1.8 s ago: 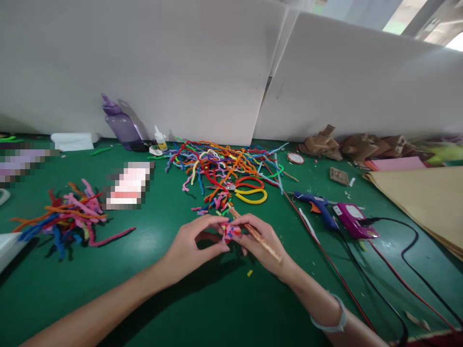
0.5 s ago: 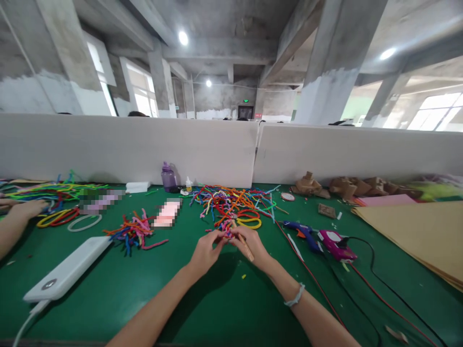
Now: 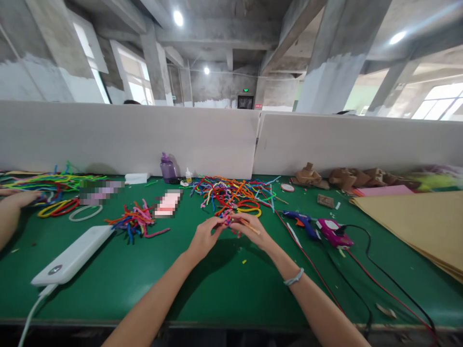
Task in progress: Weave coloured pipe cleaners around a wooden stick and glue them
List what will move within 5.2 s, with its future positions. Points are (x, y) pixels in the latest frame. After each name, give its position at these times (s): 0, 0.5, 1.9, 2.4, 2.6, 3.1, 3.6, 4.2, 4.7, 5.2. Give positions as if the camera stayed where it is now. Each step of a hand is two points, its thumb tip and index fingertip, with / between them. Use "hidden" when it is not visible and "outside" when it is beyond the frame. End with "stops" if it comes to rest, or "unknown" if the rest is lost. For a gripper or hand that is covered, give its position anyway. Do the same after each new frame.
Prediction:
wooden stick: (247, 226) (243, 231) (246, 231) (244, 232) (245, 232) (262, 213) (250, 224) (243, 227) (239, 245) (251, 221)
small woven pipe cleaner ball: (227, 221) (229, 228) (231, 232) (232, 231) (232, 231) (225, 230) (224, 231) (230, 229) (230, 234) (233, 229)
left hand: (226, 228)/(227, 224) (231, 232)/(230, 223) (231, 239)/(234, 229) (232, 239)/(235, 231) (232, 239)/(234, 232) (229, 233)/(229, 227) (230, 235)/(230, 229) (232, 234)/(232, 227) (233, 236)/(232, 237) (232, 233)/(232, 227)
right hand: (232, 226)/(228, 219) (234, 233)/(229, 223) (233, 234)/(230, 226) (232, 236)/(229, 226) (232, 235)/(230, 227) (254, 206)/(244, 214) (241, 217)/(238, 226) (235, 233)/(233, 231) (237, 238)/(236, 243) (238, 225)/(239, 232)

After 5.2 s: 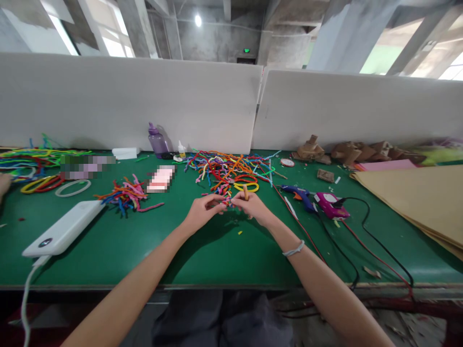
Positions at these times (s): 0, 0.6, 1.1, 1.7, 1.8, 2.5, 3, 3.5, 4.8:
wooden stick: (246, 195) (241, 198) (242, 197) (240, 198) (241, 199) (244, 196) (241, 196) (242, 195) (229, 205)
right hand: (232, 199)/(233, 206) (229, 200)/(227, 203) (233, 199)/(227, 197) (228, 207)/(225, 195) (229, 205)/(228, 200) (229, 205)/(232, 206) (227, 206)/(230, 204) (227, 207)/(229, 204) (224, 208)/(226, 210)

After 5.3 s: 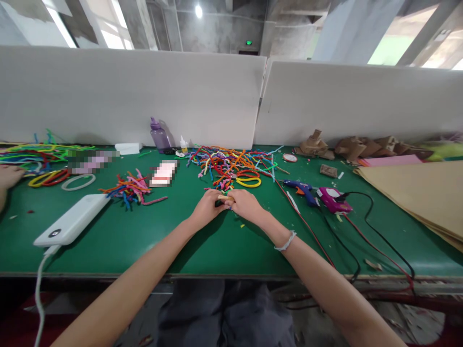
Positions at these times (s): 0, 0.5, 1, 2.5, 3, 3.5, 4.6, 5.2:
wooden stick: (226, 198) (239, 193) (235, 198) (246, 189) (242, 192) (246, 188) (250, 183) (306, 131)
small woven pipe cleaner ball: hidden (227, 201) (228, 203) (230, 207) (226, 201) (230, 201) (229, 193) (275, 150)
left hand: (230, 206)/(229, 204) (229, 205)/(230, 200) (230, 208)/(233, 202) (234, 207)/(237, 210) (233, 204)/(236, 197) (233, 201)/(237, 198) (227, 194)/(223, 177) (220, 191)/(220, 185)
right hand: (227, 202)/(228, 205) (233, 199)/(233, 201) (231, 205)/(234, 205) (230, 199)/(236, 202) (229, 195)/(230, 196) (230, 192)/(233, 197) (233, 193)/(234, 190) (294, 137)/(295, 136)

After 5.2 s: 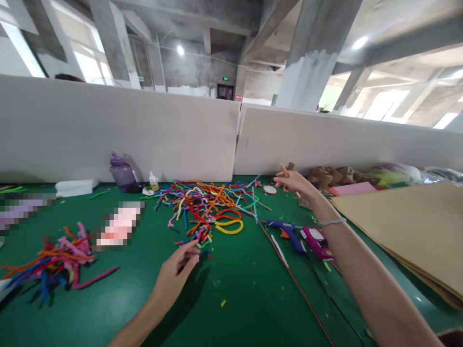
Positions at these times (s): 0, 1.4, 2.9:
wooden stick: (286, 173) (256, 254) hidden
left hand: (196, 255)/(198, 242) (193, 261)/(198, 249) (182, 199)/(185, 199)

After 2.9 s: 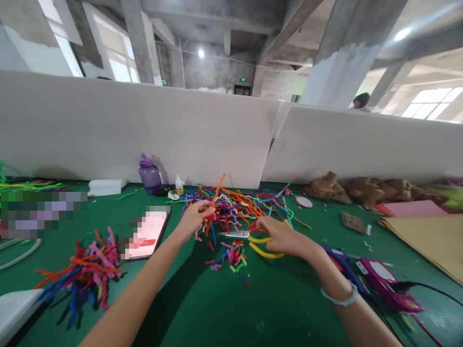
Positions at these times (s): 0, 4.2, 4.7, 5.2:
scissors with red and yellow handles: (253, 237) (272, 215) stops
left hand: (216, 208)/(217, 207) outside outside (258, 308)/outside

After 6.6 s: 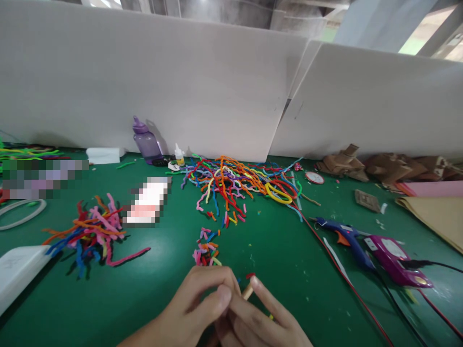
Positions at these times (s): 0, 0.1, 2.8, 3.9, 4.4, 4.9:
wooden stick: (248, 291) (247, 289) (364, 255) (275, 284) (273, 285) (270, 285)
left hand: (233, 281)/(229, 313) (228, 273)/(229, 312) unknown
right hand: (234, 323)/(219, 317) (235, 322)/(221, 319) (374, 263)/(369, 258) (238, 320)/(236, 327) (239, 321)/(235, 322) (233, 325)/(229, 322)

